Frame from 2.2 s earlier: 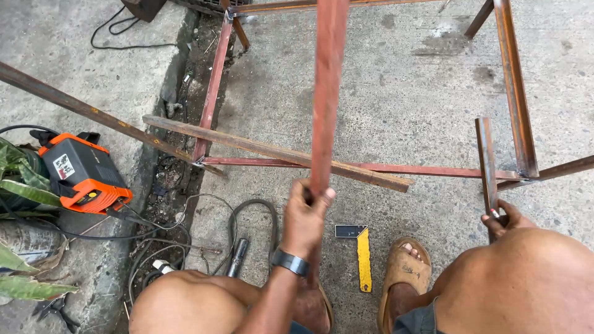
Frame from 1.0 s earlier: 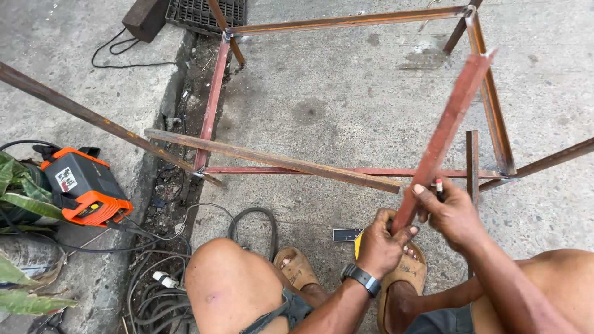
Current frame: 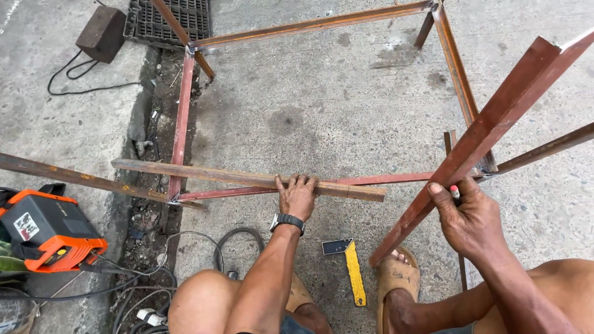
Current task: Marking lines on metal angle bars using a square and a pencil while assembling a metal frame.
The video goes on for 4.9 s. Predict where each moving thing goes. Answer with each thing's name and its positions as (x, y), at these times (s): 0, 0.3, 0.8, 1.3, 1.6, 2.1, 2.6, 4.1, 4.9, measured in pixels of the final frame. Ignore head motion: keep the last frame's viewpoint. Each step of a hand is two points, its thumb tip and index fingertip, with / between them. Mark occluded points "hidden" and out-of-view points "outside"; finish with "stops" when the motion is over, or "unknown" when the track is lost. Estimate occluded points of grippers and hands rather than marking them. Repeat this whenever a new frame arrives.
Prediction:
red painted angle bar: (457, 165) (451, 167) (450, 174) (434, 185) (407, 185) (385, 183) (371, 179) (359, 188) (357, 187)
long rusty gray angle bar: (249, 178) (255, 176) (256, 179) (249, 185) (246, 184) (245, 178) (242, 175) (236, 170) (232, 169)
black pencil with red eraser: (456, 194) (452, 195) (454, 199) (454, 202) (425, 191) (391, 167) (377, 158) (365, 158) (366, 157)
left hand: (303, 196)/(317, 177) (307, 182)/(311, 171) (307, 189)/(311, 174) (309, 198)/(312, 189) (313, 193)/(312, 184) (315, 189)/(315, 181) (331, 190)/(324, 179) (345, 189)/(340, 178) (345, 188)/(340, 178)
right hand: (435, 188)/(435, 177) (434, 189)/(434, 186) (435, 194)/(434, 188) (431, 194)/(419, 177) (402, 185)/(397, 195) (375, 171)/(385, 182) (358, 163)/(376, 158) (349, 155)/(361, 172) (349, 157)/(361, 174)

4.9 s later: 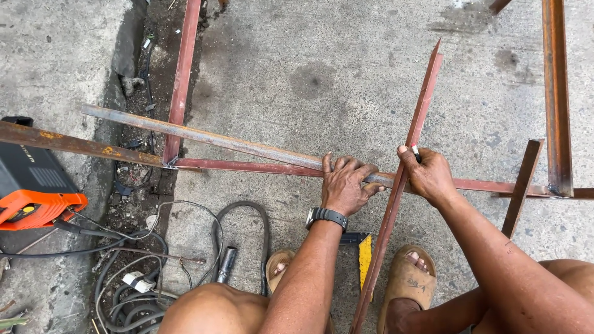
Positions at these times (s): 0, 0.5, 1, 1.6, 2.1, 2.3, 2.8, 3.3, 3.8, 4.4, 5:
long rusty gray angle bar: (252, 148) (254, 150) (252, 149) (255, 153) (256, 152) (256, 151) (258, 150) (260, 153) (257, 153) (266, 158) (266, 158)
black pencil with red eraser: (417, 154) (415, 156) (414, 155) (413, 155) (413, 155) (413, 156) (413, 156) (412, 157) (412, 157) (413, 161) (426, 165)
left hand: (382, 186)/(377, 172) (383, 186)/(377, 173) (385, 189)/(377, 173) (394, 196)/(377, 173) (396, 194)/(380, 173) (395, 195)/(383, 174) (397, 199)/(386, 175) (397, 197)/(388, 195) (398, 198)/(387, 199) (396, 204)/(390, 195) (397, 203)/(394, 194)
right hand: (396, 150)/(404, 172) (393, 151)/(403, 172) (394, 150)/(402, 169) (393, 150)/(401, 164) (394, 150)/(401, 164) (393, 150)/(401, 164) (394, 151)/(401, 165) (394, 152)/(401, 164) (395, 151)/(402, 164) (394, 156)/(402, 168) (405, 165)/(410, 169)

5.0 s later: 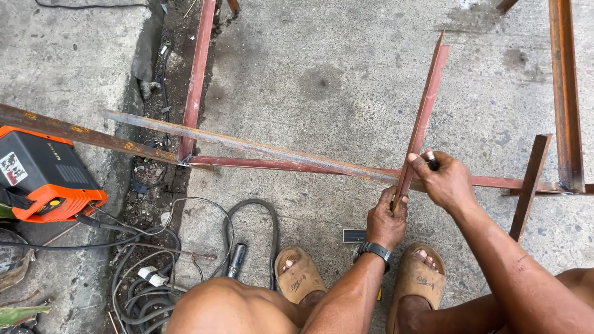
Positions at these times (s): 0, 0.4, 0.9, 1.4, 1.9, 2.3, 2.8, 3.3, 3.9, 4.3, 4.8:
red painted angle bar: (403, 187) (403, 190) (403, 192) (402, 193) (401, 192) (402, 191) (402, 192) (402, 191) (381, 210) (319, 227) (273, 250)
long rusty gray angle bar: (271, 151) (271, 151) (271, 151) (271, 151) (271, 151) (271, 151) (271, 151) (271, 151) (280, 154) stops
black pencil with red eraser: (432, 160) (475, 167) (445, 200) (437, 200) (435, 212) (437, 201) (438, 208) (432, 212) (436, 188) (434, 185) (433, 182)
left hand: (403, 197)/(400, 189) (403, 198)/(401, 188) (401, 200)/(401, 192) (399, 199)/(399, 191) (399, 199)/(399, 191) (399, 199)/(399, 190) (400, 198)/(400, 190) (399, 198)/(399, 190) (375, 211)/(377, 206) (313, 216)/(319, 217) (269, 239)/(266, 240)
right hand: (411, 159)/(417, 165) (488, 144)/(453, 163) (431, 192)/(432, 188) (424, 192)/(424, 184) (420, 204)/(419, 203) (425, 192)/(424, 187) (424, 200)/(421, 194) (416, 207)/(413, 202) (421, 187)/(425, 175) (421, 184)/(423, 173) (419, 182)/(422, 171)

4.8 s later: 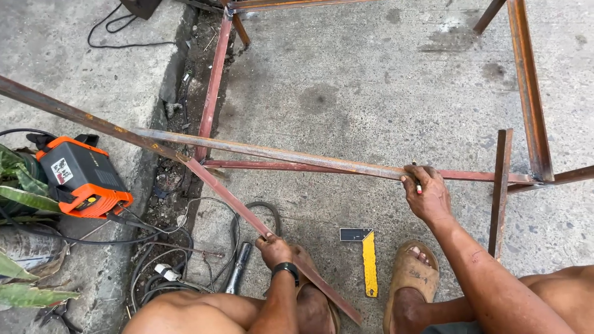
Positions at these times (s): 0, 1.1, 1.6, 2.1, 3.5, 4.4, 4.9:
red painted angle bar: (272, 241) (330, 255) stops
long rusty gray angle bar: (282, 155) (287, 166) (327, 180) (407, 218) (309, 221) (307, 215) (300, 211)
black pencil with red eraser: (416, 178) (424, 193) (564, 232) hidden (469, 251) (461, 246) (456, 246)
left hand: (271, 235)/(268, 238) (321, 178)/(323, 154) (358, 196)/(368, 177) (478, 238)/(481, 238) (343, 235)/(342, 217) (344, 226)/(345, 207) (340, 226)/(337, 212)
right hand: (403, 179)/(405, 168) (405, 193)/(399, 186) (503, 222)/(502, 210) outside (443, 231)/(444, 224) (436, 230)/(437, 215) (429, 227)/(431, 221)

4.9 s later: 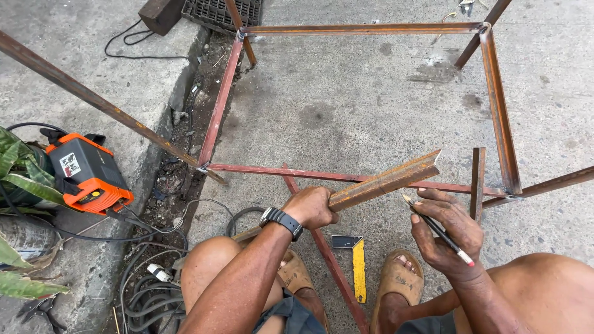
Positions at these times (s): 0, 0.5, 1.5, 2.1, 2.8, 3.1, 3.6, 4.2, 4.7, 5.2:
black pencil with red eraser: (438, 230) (421, 227) (420, 227) (418, 225) (426, 228) stops
right hand: (416, 214)/(417, 209) (401, 210)/(400, 208) (395, 212)/(396, 211) (396, 209)/(396, 211) (403, 213)/(402, 214) stops

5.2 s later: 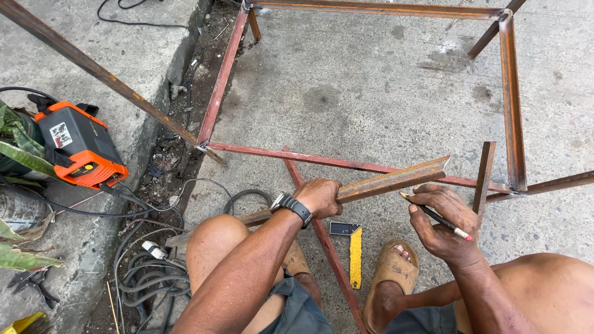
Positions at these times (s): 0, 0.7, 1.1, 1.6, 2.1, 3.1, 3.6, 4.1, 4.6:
black pencil with red eraser: (435, 216) (437, 216) (423, 218) (441, 216) (428, 214) (441, 194) (439, 194) (436, 195) (433, 193)
right hand: (413, 201)/(411, 201) (416, 201)/(413, 201) (402, 217)/(394, 192) (415, 208)/(408, 198) (407, 205)/(405, 200) (414, 190)/(418, 188) (412, 189)/(415, 187) (406, 190)/(411, 186) (406, 190)/(410, 188)

